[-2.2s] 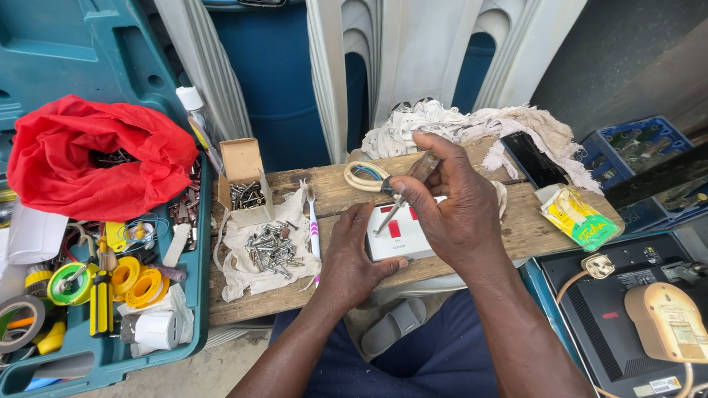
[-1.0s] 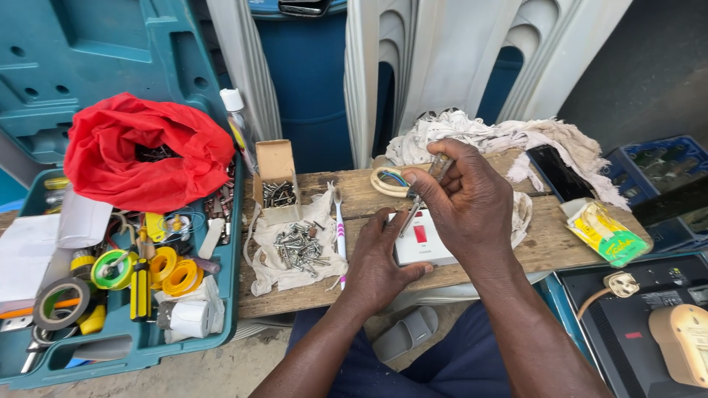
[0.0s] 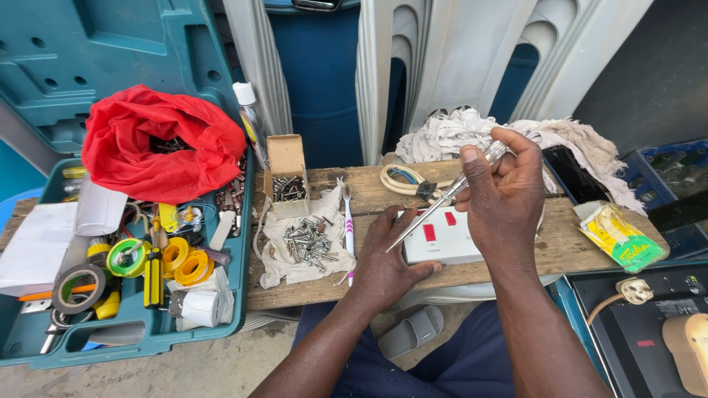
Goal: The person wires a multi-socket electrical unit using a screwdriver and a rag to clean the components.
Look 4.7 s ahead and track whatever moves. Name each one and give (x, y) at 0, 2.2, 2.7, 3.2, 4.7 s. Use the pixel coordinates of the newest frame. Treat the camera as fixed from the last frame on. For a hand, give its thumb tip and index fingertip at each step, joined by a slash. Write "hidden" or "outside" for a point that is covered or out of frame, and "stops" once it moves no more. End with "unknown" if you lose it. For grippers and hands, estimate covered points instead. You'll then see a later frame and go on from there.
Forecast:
clear-handled tester screwdriver: (449, 195) hidden (336, 231) stops
yellow and black screwdriver: (154, 266) (168, 213) (452, 189) (440, 194) (424, 206)
left hand: (439, 266)/(413, 207) (415, 257)/(413, 230) (430, 272)/(397, 209) (438, 266)/(407, 204) (438, 267)/(406, 205)
right hand: (474, 152)/(494, 134) (201, 220)/(190, 188) (469, 176)/(477, 133) (458, 187)/(447, 154) (439, 160)/(420, 173)

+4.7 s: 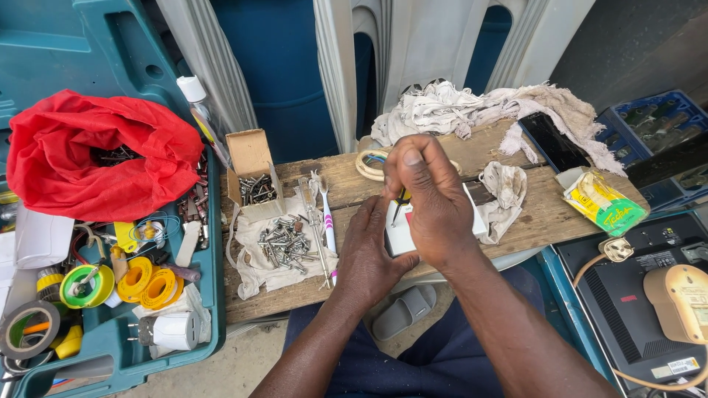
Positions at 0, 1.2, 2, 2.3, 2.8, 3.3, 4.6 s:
yellow and black screwdriver: (402, 199) (402, 187) (403, 182) stops
right hand: (413, 148)/(394, 163) (421, 135)/(383, 158) (417, 127)/(374, 155) (428, 120)/(382, 153) (427, 118)/(375, 146) (408, 127)/(383, 138) (425, 119)/(386, 154)

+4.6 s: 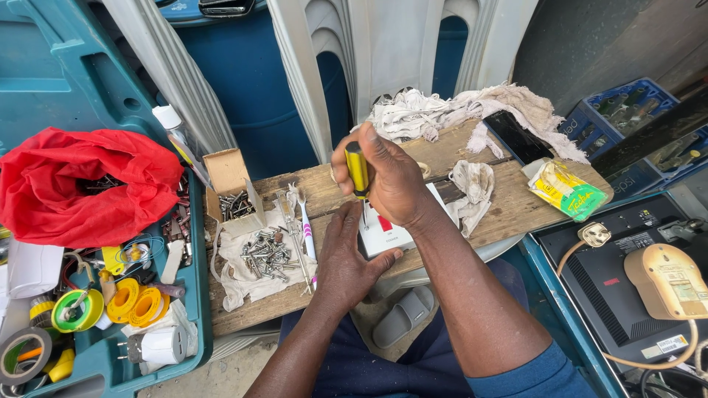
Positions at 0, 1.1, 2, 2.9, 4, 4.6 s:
yellow and black screwdriver: (361, 182) (454, 152) (464, 158) (458, 163) (462, 163) (460, 157)
left hand: (401, 254)/(358, 203) (364, 228)/(366, 225) (371, 217)/(357, 231) (363, 222)/(353, 221) (365, 222)/(358, 226) (365, 229)/(364, 231)
right hand: (372, 127)/(342, 161) (452, 131)/(450, 109) (457, 131)/(478, 114) (451, 138)/(456, 106) (460, 134)/(461, 114) (465, 130)/(458, 112)

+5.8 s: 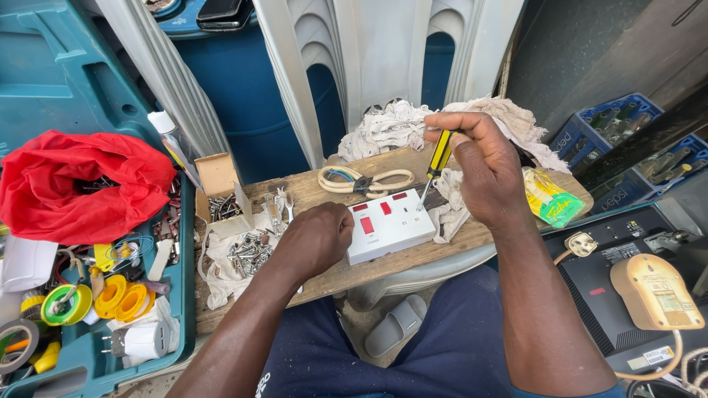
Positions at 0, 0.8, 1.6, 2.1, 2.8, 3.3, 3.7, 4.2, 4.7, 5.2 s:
left hand: (347, 226)/(345, 232) (379, 259)/(336, 203) (373, 254)/(333, 200) (375, 253)/(336, 200) (373, 252)/(335, 200) (373, 252)/(337, 202) stops
right hand: (452, 131)/(438, 123) (445, 133)/(448, 117) (453, 141)/(438, 123) (464, 136)/(450, 125) (424, 208)/(426, 214) (425, 209)/(423, 209) (426, 211)/(423, 210) (423, 211)/(425, 212) (422, 210)/(425, 212) (423, 208)/(428, 218)

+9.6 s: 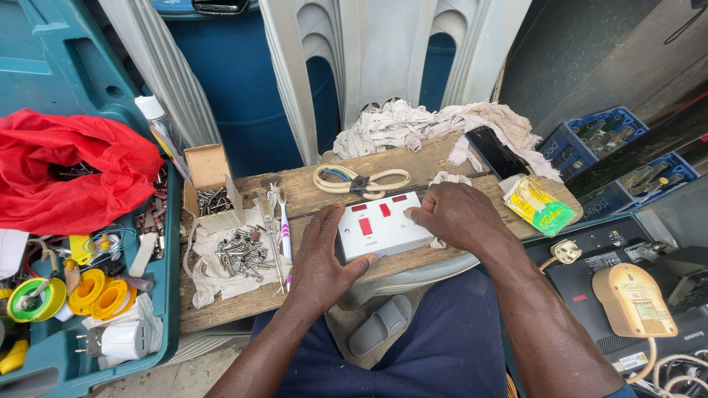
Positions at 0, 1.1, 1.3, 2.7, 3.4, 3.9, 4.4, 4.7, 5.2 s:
yellow and black screwdriver: hidden (435, 205) (435, 205) (435, 205) hidden hidden (348, 220) (360, 182) (342, 196)
left hand: (372, 254)/(341, 203) (372, 254)/(340, 203) (372, 254)/(340, 202) (372, 254)/(337, 200) (370, 250)/(331, 199) (367, 250)/(330, 198) (369, 253)/(332, 199) (366, 248)/(340, 209) (336, 225)/(345, 221)
right hand: (415, 209)/(426, 215) (422, 215)/(422, 213) (423, 211)/(425, 215) (421, 209)/(423, 211) (420, 212)/(420, 205) (348, 229)/(360, 238) (345, 226)/(336, 220) (367, 131)/(352, 125) (329, 145)/(325, 136)

